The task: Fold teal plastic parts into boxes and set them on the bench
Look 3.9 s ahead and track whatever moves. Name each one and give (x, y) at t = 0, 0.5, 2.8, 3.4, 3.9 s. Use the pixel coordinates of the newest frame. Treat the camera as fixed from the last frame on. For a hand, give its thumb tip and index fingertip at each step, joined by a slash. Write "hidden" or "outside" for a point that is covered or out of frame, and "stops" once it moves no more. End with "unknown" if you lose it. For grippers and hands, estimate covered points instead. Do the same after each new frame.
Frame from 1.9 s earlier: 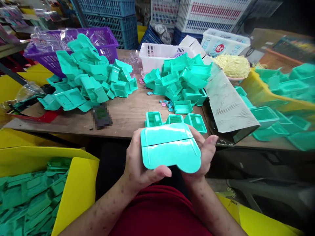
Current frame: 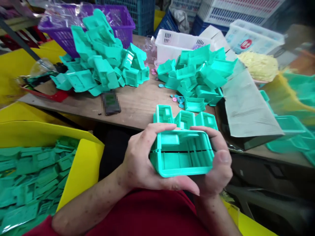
teal plastic box: (183, 153) (182, 151) (186, 146) (179, 149) (183, 150)
left hand: (199, 203)/(175, 129) (202, 200)/(182, 123) (182, 175)/(182, 122) (180, 188)/(184, 121) (183, 202)/(179, 128)

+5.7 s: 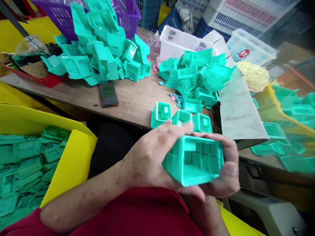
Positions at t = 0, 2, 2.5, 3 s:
teal plastic box: (194, 159) (189, 159) (177, 163) (179, 156)
left hand: (198, 202)/(196, 128) (189, 234)/(179, 122) outside/(171, 132) (192, 188)/(175, 131)
right hand: (224, 158)/(210, 139) (260, 183)/(195, 140) unknown

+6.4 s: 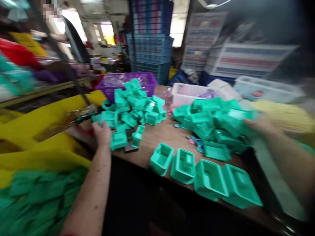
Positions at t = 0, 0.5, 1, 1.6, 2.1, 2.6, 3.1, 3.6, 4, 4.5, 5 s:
teal box half with rounded tab: hidden (98, 111) (158, 153) (188, 185) (199, 218) (200, 212) (201, 210) (199, 211) (195, 207) (195, 209) (198, 209)
teal rectangular box half: hidden hidden hidden (217, 218) outside outside outside outside (235, 235) outside outside

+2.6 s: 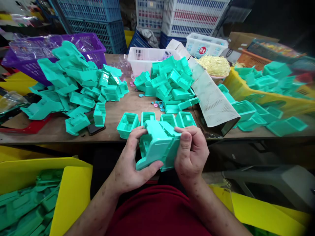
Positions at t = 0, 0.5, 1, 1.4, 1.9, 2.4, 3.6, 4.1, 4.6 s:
teal box half with rounded tab: (154, 146) (154, 144) (153, 145) (151, 144) (151, 145) (154, 145) (165, 146) (164, 144) (154, 135)
teal rectangular box half: (171, 146) (171, 144) (170, 145) (169, 145) (169, 146) (176, 144) (181, 148) (174, 144) (167, 140)
left hand: (160, 163)/(148, 130) (163, 165)/(150, 130) (161, 162)/(150, 129) (159, 160)/(149, 130) (157, 161)/(150, 130) (160, 162)/(152, 129) (179, 183)/(172, 133) (179, 170)/(165, 135) (150, 137)/(156, 129)
right hand: (184, 132)/(174, 136) (182, 135)/(175, 137) (181, 132)/(175, 136) (177, 133)/(173, 138) (178, 132)/(173, 138) (187, 134)/(182, 138) (190, 123)/(187, 138) unknown

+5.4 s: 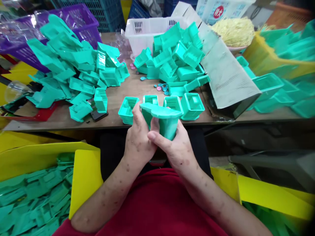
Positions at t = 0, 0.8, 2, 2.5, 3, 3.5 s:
teal box half with rounded tab: (158, 118) (150, 125) (148, 126) (151, 128) (151, 150) (160, 143)
teal rectangular box half: (173, 120) (181, 122) (175, 123) (175, 125) (163, 126) (160, 116)
left hand: (158, 118)/(142, 102) (149, 140)/(144, 97) (145, 138)/(146, 101) (145, 131)/(147, 103) (148, 156)/(151, 114) (170, 160)/(141, 110)
right hand: (148, 130)/(161, 111) (194, 133)/(182, 97) (178, 137)/(173, 101) (179, 137)/(174, 103) (182, 152)/(166, 111) (184, 180)/(171, 104)

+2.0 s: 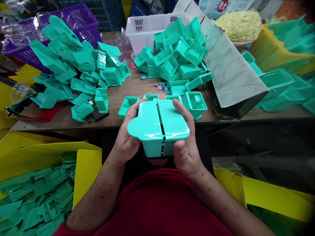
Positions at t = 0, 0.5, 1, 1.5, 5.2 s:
teal box half with rounded tab: (147, 127) (150, 128) (151, 151) (158, 145) (163, 142)
teal rectangular box half: (174, 125) (175, 126) (161, 127) (159, 117) (164, 121)
left hand: (142, 140)/(145, 101) (144, 133)/(146, 103) (147, 158)/(150, 115) (169, 163)/(139, 110) (161, 158)/(147, 114)
right hand: (176, 139)/(172, 101) (178, 139)/(174, 103) (181, 155)/(165, 112) (181, 187)/(171, 104) (183, 124)/(165, 107)

